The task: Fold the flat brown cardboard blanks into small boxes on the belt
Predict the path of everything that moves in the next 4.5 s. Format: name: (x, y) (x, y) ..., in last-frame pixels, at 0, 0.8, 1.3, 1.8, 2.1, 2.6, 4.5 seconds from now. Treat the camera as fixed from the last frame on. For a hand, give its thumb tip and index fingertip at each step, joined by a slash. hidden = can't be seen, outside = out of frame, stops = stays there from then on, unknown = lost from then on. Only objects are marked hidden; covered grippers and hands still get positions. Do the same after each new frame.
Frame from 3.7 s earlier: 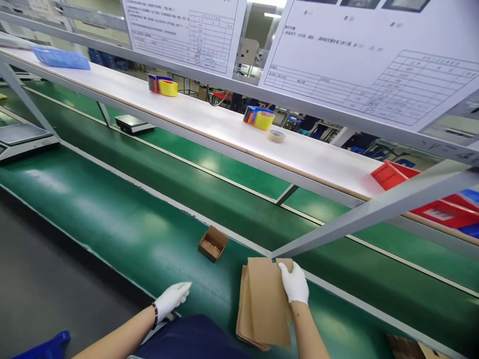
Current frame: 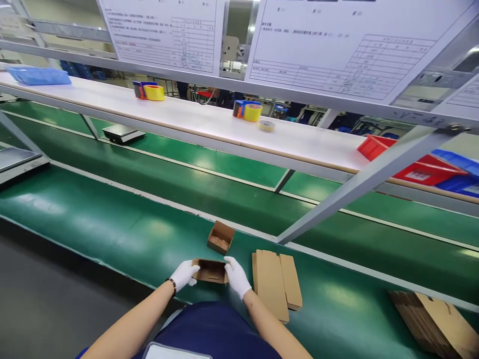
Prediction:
brown cardboard box blank: (210, 271) (218, 242) stops
brown cardboard box blank: (275, 283) (276, 273) (264, 264) (239, 266) (205, 266) (187, 276) (189, 282)
left hand: (202, 265)/(200, 269) (207, 243)/(201, 255) (244, 244)/(247, 243) (227, 262)/(233, 258) (202, 244)/(203, 245) (194, 259)/(199, 261) (189, 262)/(194, 275)
right hand: (228, 266)/(224, 259) (261, 303)/(279, 288) (246, 310)/(263, 279) unknown

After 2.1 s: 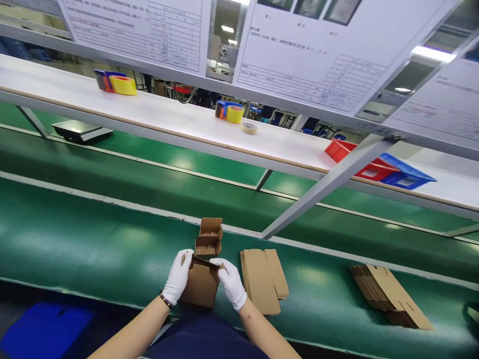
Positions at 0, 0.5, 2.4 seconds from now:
brown cardboard box blank: (201, 282) (185, 295) (191, 293)
left hand: (191, 253)/(192, 254) (183, 270)/(188, 271) (177, 274)/(183, 286)
right hand: (220, 269)/(214, 264) (197, 272)/(201, 257) (207, 272)/(207, 273)

